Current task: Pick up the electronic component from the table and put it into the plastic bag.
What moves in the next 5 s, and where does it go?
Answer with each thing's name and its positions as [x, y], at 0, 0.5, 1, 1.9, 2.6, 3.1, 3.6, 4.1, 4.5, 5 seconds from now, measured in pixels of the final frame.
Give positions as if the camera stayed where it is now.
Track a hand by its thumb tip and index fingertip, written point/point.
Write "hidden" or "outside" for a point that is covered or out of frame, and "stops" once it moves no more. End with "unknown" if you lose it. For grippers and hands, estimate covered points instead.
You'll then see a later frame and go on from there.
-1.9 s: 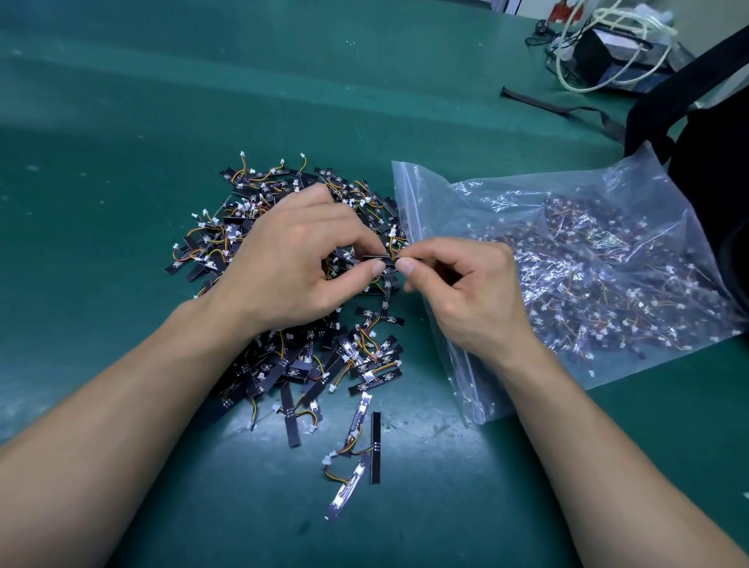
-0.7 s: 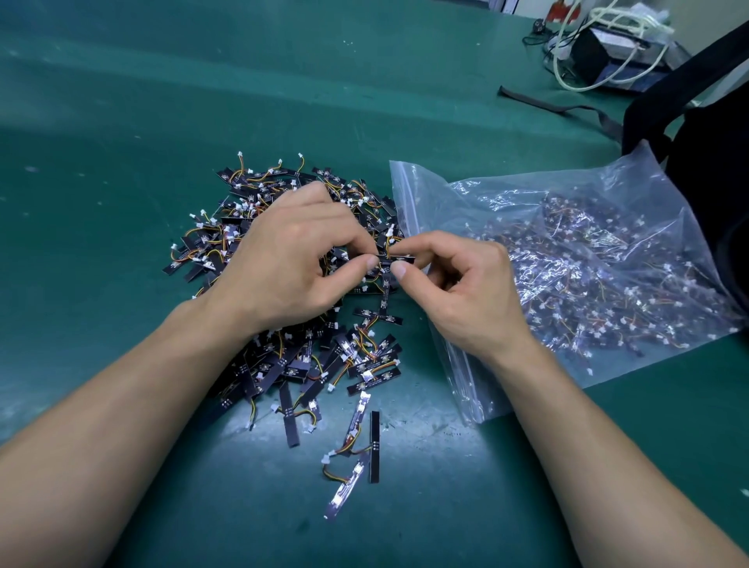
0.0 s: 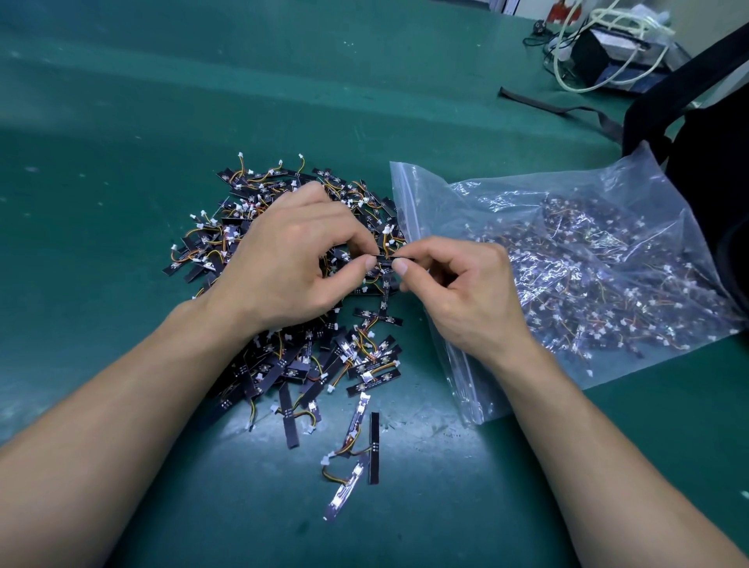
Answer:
black circuit strip with wires: [385, 259] [387, 261] [388, 260] [384, 254] [381, 239] hidden hidden hidden hidden hidden
black circuit strip with wires: hidden hidden hidden hidden hidden hidden hidden [384, 295] [377, 291] [385, 257]
clear plastic zip bag of components: [565, 279] [565, 279] [565, 279] [565, 279] [584, 279] [595, 277] [568, 278] stops
left hand: [370, 255]/[365, 255] [375, 256]/[370, 256] [374, 254]/[368, 258] [368, 251]/[358, 257] [373, 228]/[364, 235] [463, 227]/[445, 248] [376, 224]/[361, 237] [369, 282]/[367, 272] [357, 256]/[357, 254] [363, 245]/[361, 241]
right hand: [397, 260]/[395, 264] [398, 259]/[395, 264] [397, 261]/[393, 265] [406, 257]/[399, 245] [466, 233]/[463, 205] [493, 215]/[495, 189] [426, 253]/[424, 234] [412, 261]/[414, 250] [410, 261]/[413, 251] [400, 255]/[391, 255]

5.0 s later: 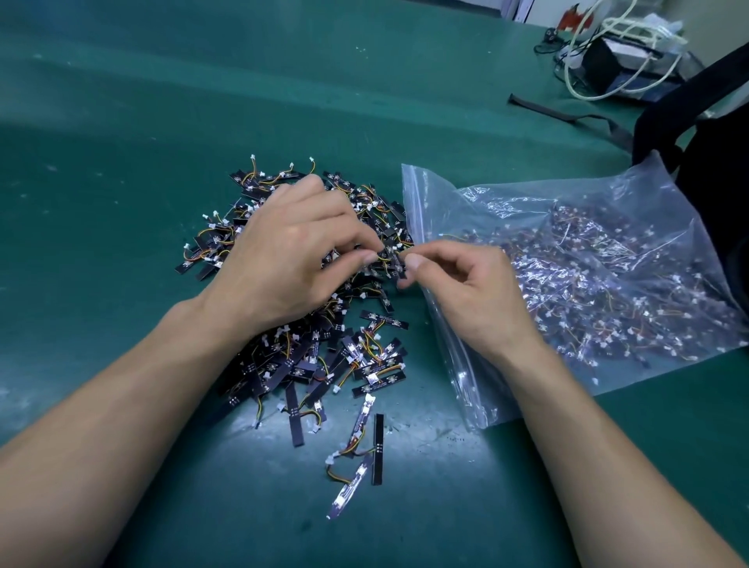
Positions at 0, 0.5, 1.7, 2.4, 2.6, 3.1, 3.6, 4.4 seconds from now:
left hand: [372, 248]/[370, 244] [374, 248]/[371, 237] [374, 263]/[371, 260] [378, 267]/[370, 266] [376, 260]/[371, 261] [379, 263]/[373, 261] [378, 264]/[374, 258] [388, 277]/[376, 265]
right hand: [408, 259]/[399, 258] [401, 271]/[398, 251] [398, 272]/[398, 270] [398, 273]/[399, 272] [395, 276]/[396, 266] [398, 271]/[397, 267] [398, 271]/[397, 269] [396, 272]/[394, 273]

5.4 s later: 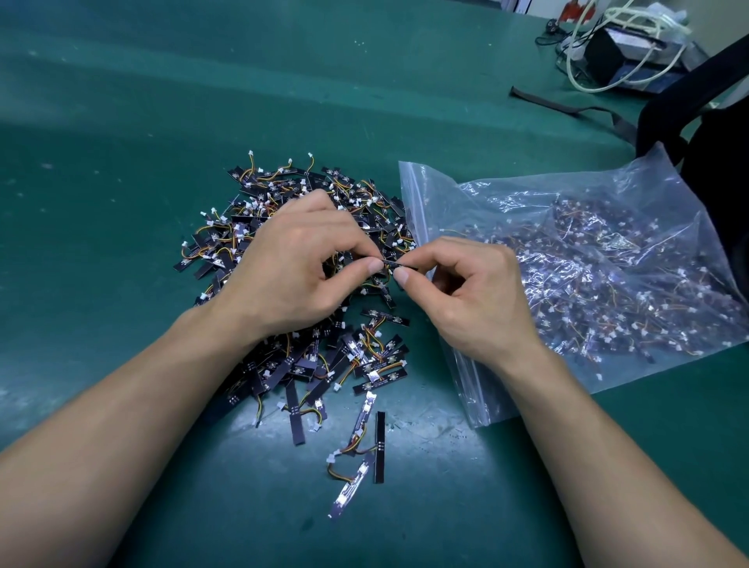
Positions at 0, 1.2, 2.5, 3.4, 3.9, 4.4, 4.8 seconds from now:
black circuit strip with wires: [390, 263] [391, 268] [418, 240] hidden hidden hidden hidden
black circuit strip with wires: hidden hidden hidden hidden [386, 293] [389, 273] [392, 268]
clear plastic zip bag of components: [576, 281] [576, 281] [593, 281] [577, 281] stops
left hand: [378, 259]/[371, 264] [376, 263]/[370, 268] [415, 228]/[402, 236] [363, 225]/[367, 225] [366, 233]/[359, 246] [374, 260]/[374, 253] [377, 266]/[369, 270]
right hand: [399, 269]/[399, 272] [393, 272]/[396, 274] [481, 232]/[467, 212] [433, 263]/[420, 257] [391, 298]/[395, 296] [406, 283]/[405, 279] [408, 272]/[409, 270]

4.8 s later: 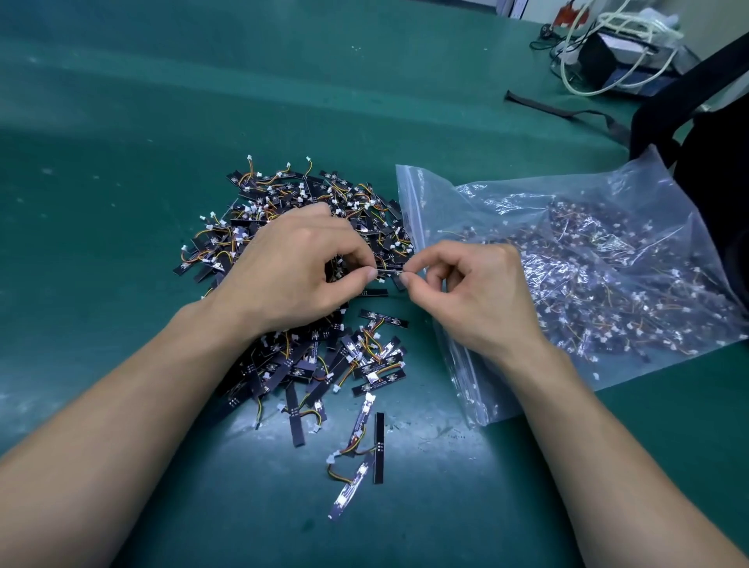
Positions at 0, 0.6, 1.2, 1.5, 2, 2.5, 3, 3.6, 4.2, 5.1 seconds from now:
left hand: [375, 268]/[367, 273] [378, 263]/[369, 260] [378, 264]/[369, 261] [378, 262]/[369, 264] [378, 262]/[369, 263] [373, 269]/[369, 267] [388, 279]/[368, 266] [379, 263]/[369, 264] [376, 258]/[370, 261] [375, 255]/[367, 260]

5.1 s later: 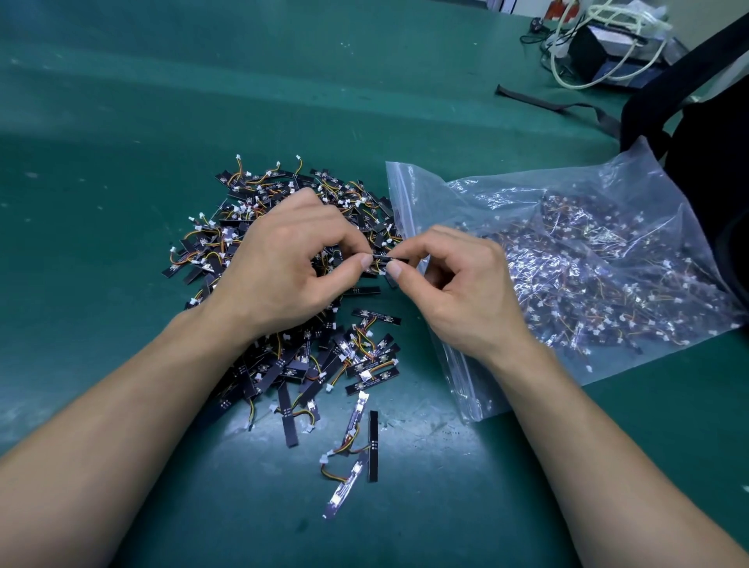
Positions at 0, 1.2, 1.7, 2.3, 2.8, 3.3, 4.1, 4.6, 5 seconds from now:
black circuit strip with wires: [382, 258] [380, 255] [383, 257] [382, 254] [361, 245] [427, 226] hidden hidden hidden
clear plastic zip bag of components: [563, 275] [563, 275] [563, 275] [563, 275] [563, 275] [583, 272] [559, 274] stops
left hand: [365, 253]/[358, 258] [363, 252]/[357, 258] [366, 255]/[365, 253] [364, 252]/[361, 255] [353, 239]/[343, 250] [426, 214]/[411, 226] [344, 223]/[340, 224] [353, 235]/[331, 241] [356, 231]/[344, 239]
right hand: [391, 263]/[391, 261] [394, 256]/[391, 256] [396, 259]/[397, 264] [397, 256]/[398, 262] [426, 264]/[421, 245] [471, 224]/[462, 208] [422, 266]/[415, 259] [370, 292]/[372, 287] [379, 278]/[382, 283]

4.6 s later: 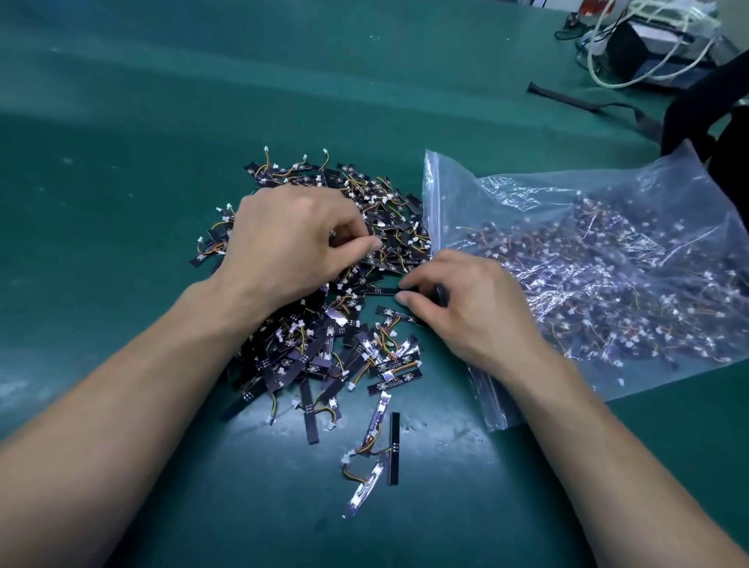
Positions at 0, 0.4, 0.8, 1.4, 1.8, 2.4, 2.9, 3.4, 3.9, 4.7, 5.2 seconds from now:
black circuit strip with wires: [380, 292] [386, 285] [407, 249] [406, 255] stops
left hand: [382, 232]/[359, 238] [386, 229]/[373, 236] [394, 247]/[384, 248] [387, 249]/[379, 254] [397, 264]/[387, 256] [397, 252]/[387, 257] [397, 256]/[387, 255] [399, 256]/[388, 258] [398, 257]/[390, 258] [397, 254]/[386, 256] [394, 252]/[383, 256]
right hand: [396, 291]/[397, 286] [406, 277]/[408, 283] [433, 253]/[433, 263] [411, 263]/[413, 255] [423, 255]/[420, 258] [420, 259]/[419, 262] [418, 258]/[421, 257] [420, 261]/[423, 257] [419, 261]/[422, 257] [418, 264]/[419, 258] [416, 266]/[418, 257]

